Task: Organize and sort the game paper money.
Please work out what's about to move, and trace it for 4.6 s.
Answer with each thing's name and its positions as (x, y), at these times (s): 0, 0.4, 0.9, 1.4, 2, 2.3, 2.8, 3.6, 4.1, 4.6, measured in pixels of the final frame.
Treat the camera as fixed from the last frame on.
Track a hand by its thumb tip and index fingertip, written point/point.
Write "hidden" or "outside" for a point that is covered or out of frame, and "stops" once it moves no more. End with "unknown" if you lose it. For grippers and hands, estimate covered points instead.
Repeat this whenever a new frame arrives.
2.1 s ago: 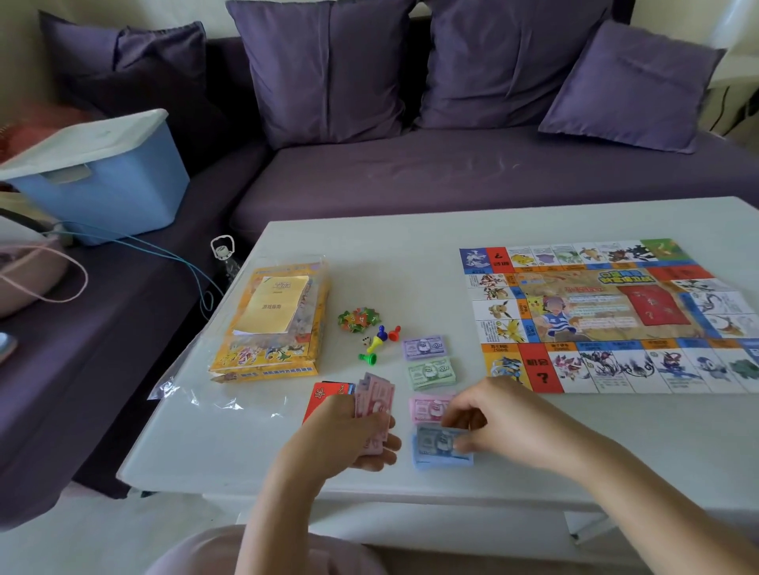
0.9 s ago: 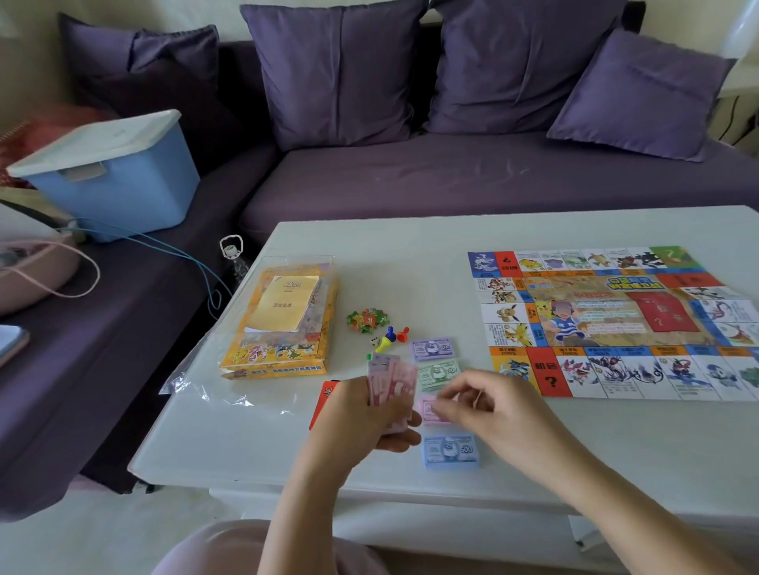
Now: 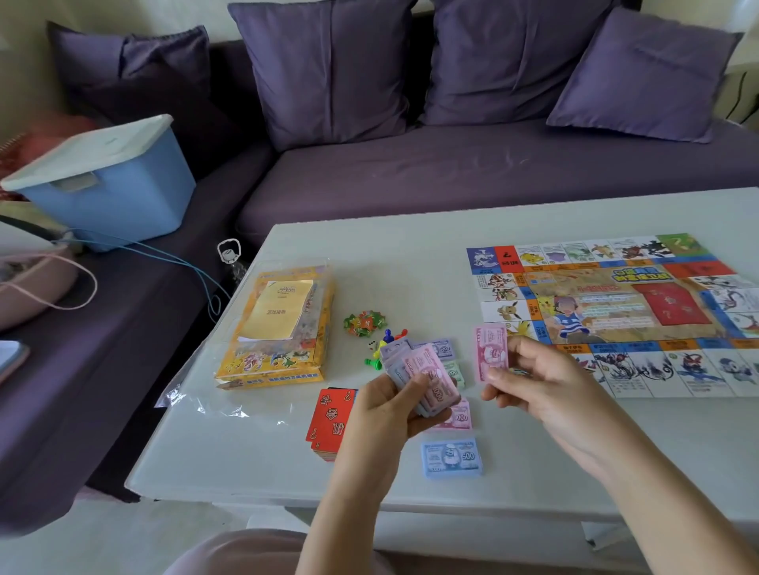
bunch of mixed play money: (421, 376) (417, 373) (415, 376) (392, 406) (396, 409) (399, 405) (399, 406) (398, 372) (384, 362) (393, 365)
pink play banknotes: (492, 352) (476, 364) (465, 367) (445, 410) stops
purple play banknote: hidden hidden hidden hidden hidden hidden hidden (436, 362) (471, 341) (466, 370)
left hand: (425, 375)/(436, 369) (441, 373)/(438, 361) (445, 380)/(444, 365) (391, 392)/(400, 414) (395, 393)/(402, 412) (402, 391)/(408, 408) (403, 392)/(407, 403) (417, 387)/(422, 371) (401, 372)/(400, 358) (408, 375)/(414, 363)
right hand: (485, 374)/(476, 367) (476, 381)/(473, 379) (471, 374)/(464, 375) (448, 408)/(436, 403) (442, 423)/(428, 389) (442, 427)/(429, 395) (442, 421)/(431, 405) (440, 368)/(440, 380) (470, 364)/(463, 358) (474, 358)/(473, 370)

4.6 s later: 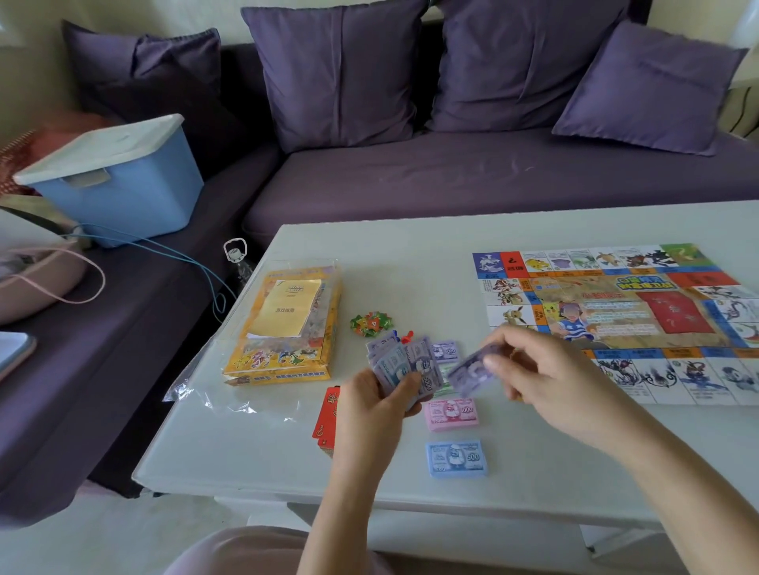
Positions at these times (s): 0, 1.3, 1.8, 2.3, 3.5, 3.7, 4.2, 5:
bunch of mixed play money: (402, 364) (381, 349) (384, 352) (387, 352) (369, 347) (392, 349) (408, 386) (400, 436)
purple play banknote: (474, 371) (442, 327) (437, 353) stops
blue play banknote: hidden hidden hidden hidden hidden (398, 347) (466, 369) (458, 462)
left hand: (417, 374)/(422, 363) (393, 347)/(402, 342) (398, 350)/(399, 347) (398, 345)/(402, 338) (375, 345)/(380, 335) (410, 356)/(420, 350) (410, 382)/(426, 382) (398, 432)/(413, 447)
right hand: (482, 359)/(482, 370) (448, 316)/(443, 314) (437, 351)/(427, 330) (440, 350)/(428, 332) (431, 335)/(424, 318) (411, 366)/(417, 351) (483, 379)/(482, 386) (461, 444)/(479, 434)

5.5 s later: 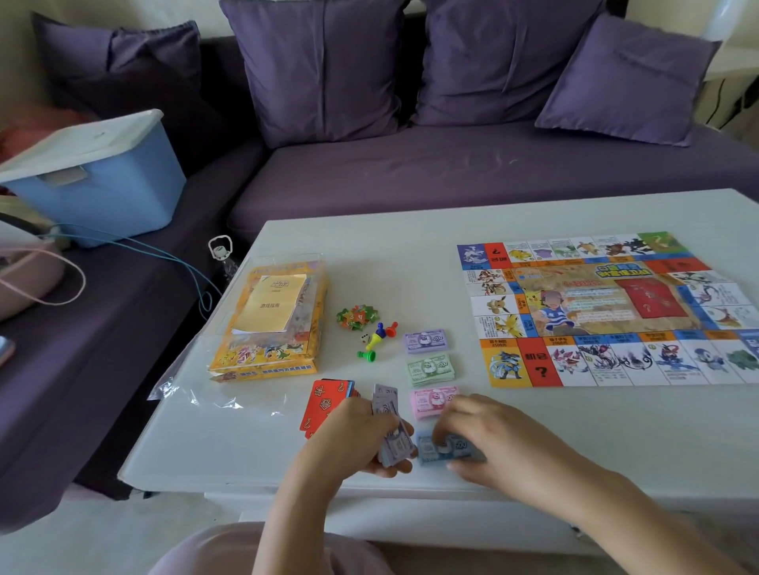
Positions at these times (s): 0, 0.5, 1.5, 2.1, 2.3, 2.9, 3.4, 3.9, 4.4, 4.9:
bunch of mixed play money: (390, 424) (412, 398) (419, 381) (417, 378) (410, 374) (405, 374) (415, 377) (424, 378) (427, 386) (415, 378)
purple play banknotes: hidden hidden (496, 370) (473, 394) (464, 397) (476, 391) (464, 393) (463, 392) (460, 403) (448, 387)
blue play banknotes: hidden hidden hidden (455, 361) (444, 367) (462, 361) (484, 407) (482, 397) (480, 419) (471, 361)
green play banknote: hidden hidden hidden hidden (413, 373) (400, 375) (414, 377) (419, 378) (421, 388) (405, 376)
left hand: (390, 421)/(406, 436) (427, 394)/(436, 403) (430, 392)/(434, 379) (436, 381)/(442, 376) (439, 384)/(439, 371) (424, 374)/(429, 371) (436, 376)/(446, 370) (453, 388)/(454, 375) (452, 404)/(452, 393) (443, 389)/(442, 376)
right hand: (437, 456)/(424, 432) (422, 419)/(429, 398) (497, 368)/(481, 368) (465, 387)/(474, 388) (458, 394)/(465, 392) (472, 385)/(479, 362) (456, 385)/(468, 390) (455, 379)/(469, 390) (453, 371)/(463, 383) (475, 354)/(474, 344)

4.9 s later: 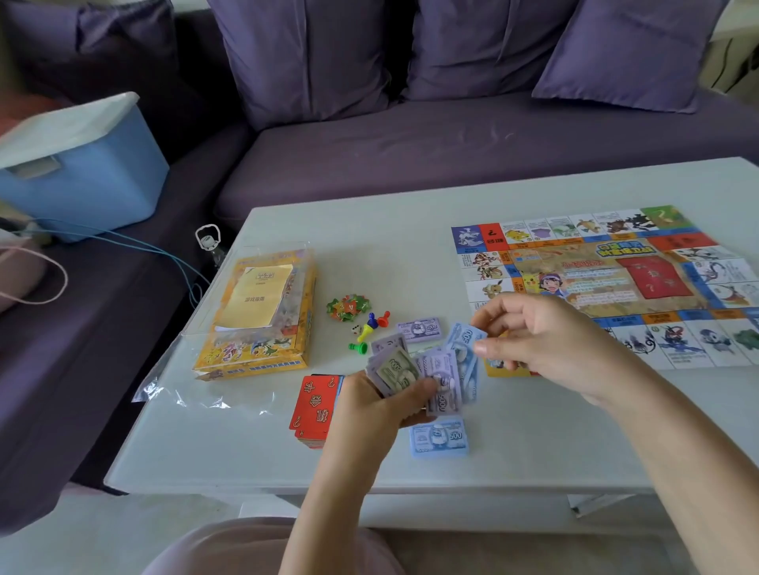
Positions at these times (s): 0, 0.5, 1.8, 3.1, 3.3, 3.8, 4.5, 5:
bunch of mixed play money: (407, 373) (381, 366) (363, 400) (376, 407) (372, 370) (381, 365) (343, 336) (353, 336)
purple play banknotes: (441, 382) (411, 367) (380, 407) (393, 416) (402, 375) (437, 367) (431, 297) (418, 326)
blue play banknotes: (465, 353) (473, 357) (440, 436) stops
green play banknote: (396, 371) (371, 365) (348, 390) (363, 389) (357, 366) (373, 366) (333, 336) (342, 332)
left hand: (436, 384)/(435, 370) (406, 370)/(404, 363) (369, 404)/(372, 401) (383, 406)/(387, 408) (392, 371)/(395, 369) (413, 363)/(419, 356) (358, 322)/(381, 332) (366, 323)/(385, 324)
right hand: (469, 346)/(469, 335) (485, 340)/(492, 348) (443, 429)/(451, 422) (419, 453)/(427, 418) (425, 411)/(439, 399) (439, 363)/(431, 357) (431, 290)/(421, 288) (408, 319)/(405, 297)

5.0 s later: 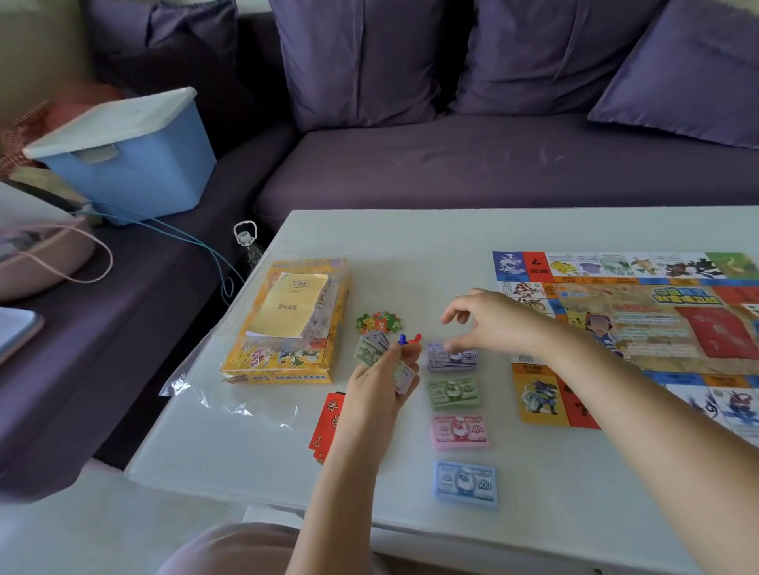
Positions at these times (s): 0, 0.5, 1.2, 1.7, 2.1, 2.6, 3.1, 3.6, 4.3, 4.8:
bunch of mixed play money: (383, 359) (390, 360) (386, 366) (416, 384) (427, 411) (406, 397) (401, 395) (405, 393) (401, 390) (444, 400)
green play banknote: (372, 353) (381, 356) (376, 365) (412, 384) (445, 403) (465, 370) (453, 388) (457, 394) (455, 395) hidden
left hand: (397, 347)/(417, 351) (404, 350)/(426, 350) (403, 352)/(423, 344) (425, 386)/(445, 373) (450, 404)/(450, 411) (418, 386)/(429, 393) (400, 383)/(407, 383) (405, 379)/(411, 384) (402, 373)/(415, 375) (439, 397)/(460, 393)
right hand: (441, 347)/(439, 322) (441, 369)/(431, 344) (412, 368)/(424, 352) (434, 382)/(436, 380) (427, 391)/(439, 380) (473, 357)/(472, 355) (466, 372)/(487, 395) (471, 393)/(482, 378) (458, 372)/(467, 366) (462, 389)/(463, 391)

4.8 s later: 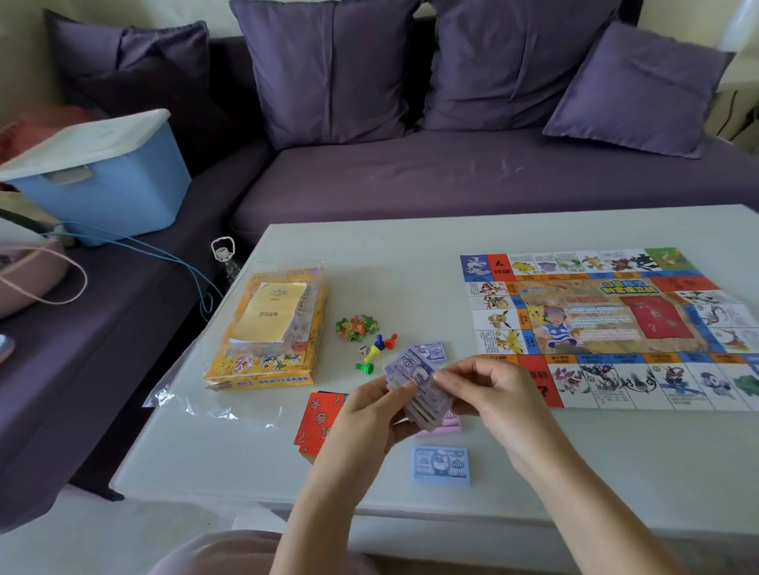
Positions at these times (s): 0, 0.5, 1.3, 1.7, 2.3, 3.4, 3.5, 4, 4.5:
bunch of mixed play money: (417, 388) (408, 391) (406, 388) (392, 389) (407, 400) (396, 389) (393, 392) (377, 388) (357, 389)
purple play banknotes: (420, 382) (436, 376) (434, 379) (455, 378) (434, 400) (428, 386) (428, 390) (435, 385) (436, 346)
left hand: (413, 385)/(431, 379) (403, 387)/(420, 382) (428, 399)/(421, 375) (409, 390)/(414, 379) (425, 407)/(428, 406) (413, 387)/(419, 382) (414, 389)/(420, 383) (394, 382)/(401, 379) (361, 379)/(383, 370)
right hand: (433, 376)/(433, 379) (455, 388)/(455, 386) (442, 398)/(439, 396) (465, 393)/(464, 386) (415, 374)/(423, 356) (426, 379)/(430, 374) (436, 379)/(436, 374) (442, 395)/(447, 388) (438, 336)/(436, 330)

